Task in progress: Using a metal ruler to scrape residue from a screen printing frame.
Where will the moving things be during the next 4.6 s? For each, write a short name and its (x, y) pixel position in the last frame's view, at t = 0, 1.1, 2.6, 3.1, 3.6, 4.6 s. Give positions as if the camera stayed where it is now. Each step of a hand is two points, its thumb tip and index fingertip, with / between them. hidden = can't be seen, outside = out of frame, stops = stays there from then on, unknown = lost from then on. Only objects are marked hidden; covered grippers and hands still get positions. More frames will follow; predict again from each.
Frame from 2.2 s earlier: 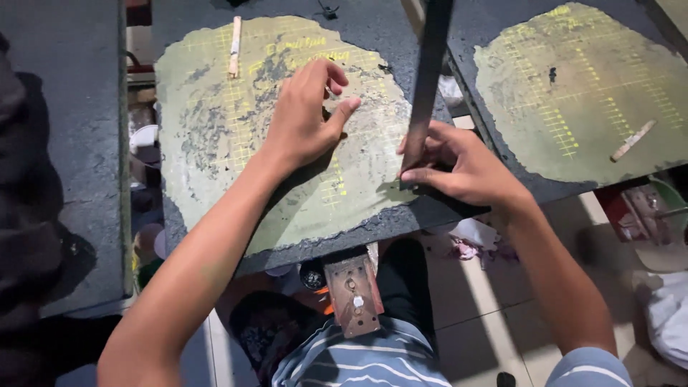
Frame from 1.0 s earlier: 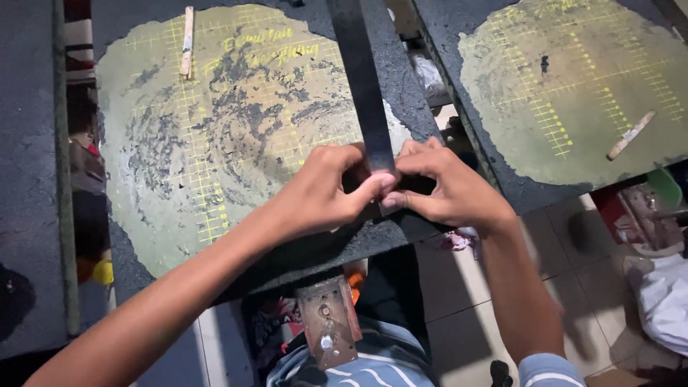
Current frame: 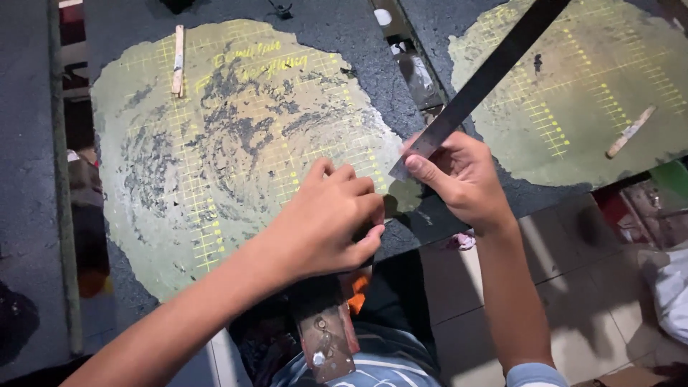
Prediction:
metal ruler: (489, 75) (475, 72) (478, 72) (540, 108) (494, 86) (520, 89)
left hand: (380, 231)/(369, 224) (393, 226)/(375, 219) (395, 218)/(373, 218) (393, 221)/(366, 219) (391, 220)/(368, 219) (390, 220)/(373, 210)
right hand: (409, 162)/(406, 155) (408, 158)/(403, 144) (400, 165)/(399, 155) (383, 190)/(391, 178) (383, 193)/(391, 178) (380, 196)/(389, 191)

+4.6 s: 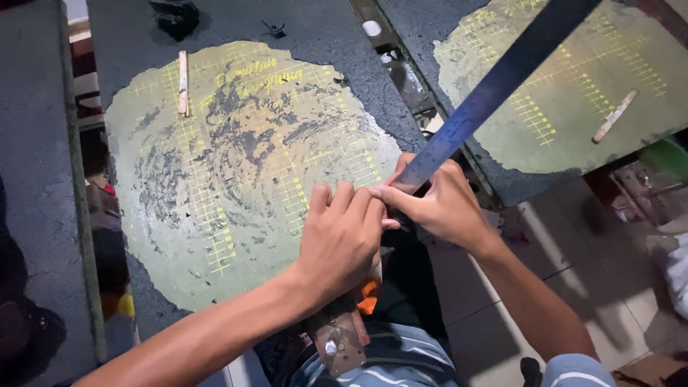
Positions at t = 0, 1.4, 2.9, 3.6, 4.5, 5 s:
metal ruler: (500, 84) (515, 159) (518, 179) (508, 186) (478, 190) outside
left hand: (390, 216)/(373, 207) (378, 219)/(366, 210) (368, 220)/(367, 219) (358, 212)/(362, 208) (221, 81)/(199, 93) (169, 82)/(163, 66)
right hand: (379, 194)/(387, 189) (393, 193)/(400, 188) (390, 199)/(400, 189) (383, 206)/(389, 198) (402, 188)/(391, 198) (270, 22)/(280, 56)

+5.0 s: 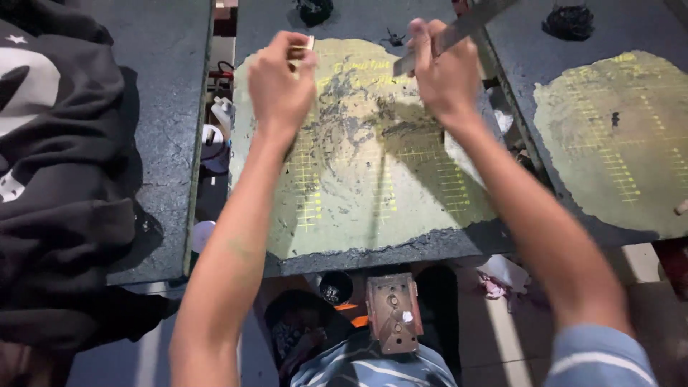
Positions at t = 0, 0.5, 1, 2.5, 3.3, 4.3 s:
metal ruler: (478, 16) (613, 40) (582, 25) (575, 59) (581, 52) (588, 43)
small black residue clump: (394, 39) (398, 37) hidden (364, 32) (369, 37) hidden
left hand: (308, 57)/(310, 43) (390, 28)/(398, 26) (387, 31)/(394, 34) (379, 43)/(382, 31) (364, 24)/(375, 15) (370, 36)/(368, 35)
right hand: (420, 29)/(413, 59) (518, 13)/(490, 28) (507, 11)/(479, 31) (454, 19)/(449, 27) (452, 19)/(446, 31) (455, 16)/(446, 31)

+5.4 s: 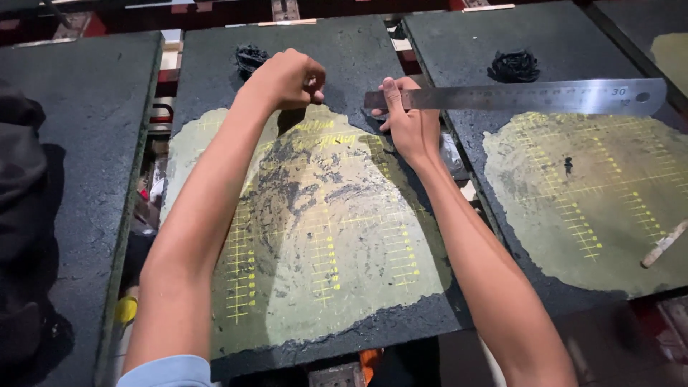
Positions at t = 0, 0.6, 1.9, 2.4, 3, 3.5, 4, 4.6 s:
metal ruler: (516, 98) (518, 94) (516, 91) (506, 89) (506, 89) (503, 88) (503, 89) (515, 85)
small black residue clump: (312, 90) (298, 91) (300, 93) hidden hidden hidden (299, 91) hidden
left hand: (319, 101)/(313, 97) (309, 73)/(311, 64) (299, 72)/(301, 94) (308, 99)/(288, 82) (299, 86)/(290, 85) (309, 97)/(291, 91) (295, 90)/(291, 81) (299, 80)/(298, 87)

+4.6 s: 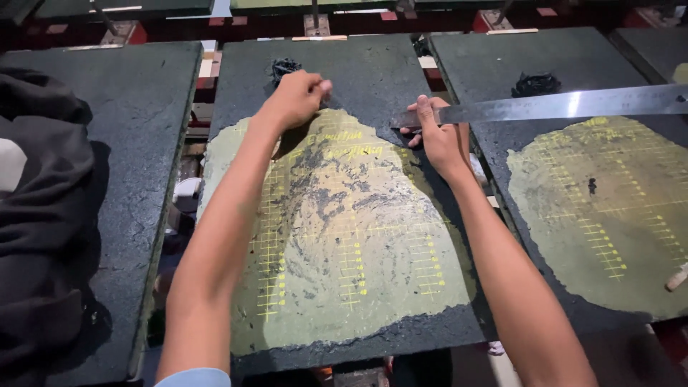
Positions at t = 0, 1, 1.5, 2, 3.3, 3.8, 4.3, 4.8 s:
metal ruler: (543, 106) (541, 111) (534, 108) (531, 109) (533, 109) (546, 117) (414, 167) (292, 153)
left hand: (332, 92)/(329, 98) (312, 81)/(301, 78) (289, 39)/(274, 52) (271, 44)/(278, 50) (292, 62)/(288, 73) (306, 78)/(289, 71) (334, 36)/(306, 15) (271, 78)/(284, 75)
right hand: (418, 97)/(408, 111) (420, 97)/(411, 110) (418, 96)/(408, 111) (419, 96)/(410, 112) (421, 96)/(411, 112) (422, 95)/(412, 105) (365, 139)/(380, 136) (367, 137)/(373, 140)

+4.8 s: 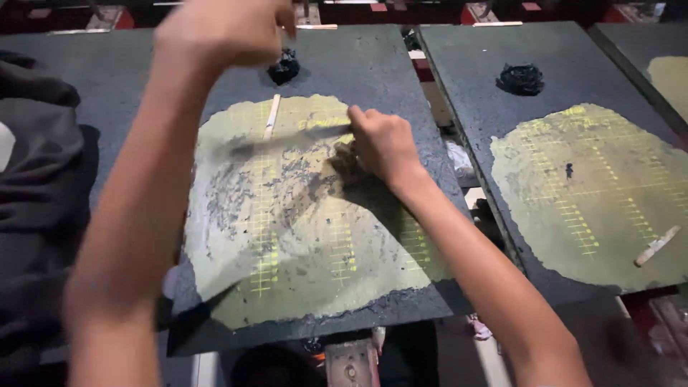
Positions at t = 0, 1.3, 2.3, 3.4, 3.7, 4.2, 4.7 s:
metal ruler: (285, 141) (286, 173) (357, 56) (360, 117) (364, 117) (365, 118) (324, 144)
left hand: (265, 65)/(277, 63) (362, 141)/(356, 131) (354, 112)/(355, 113) (353, 122)/(348, 123) (361, 119)/(354, 116) (360, 117)/(360, 118) (363, 129)/(358, 126)
right hand: (359, 126)/(364, 129) (375, 137)/(373, 135) (372, 115)/(371, 119) (374, 123)/(385, 133) (374, 123)/(379, 128) (373, 121)/(380, 125) (385, 131)/(385, 134)

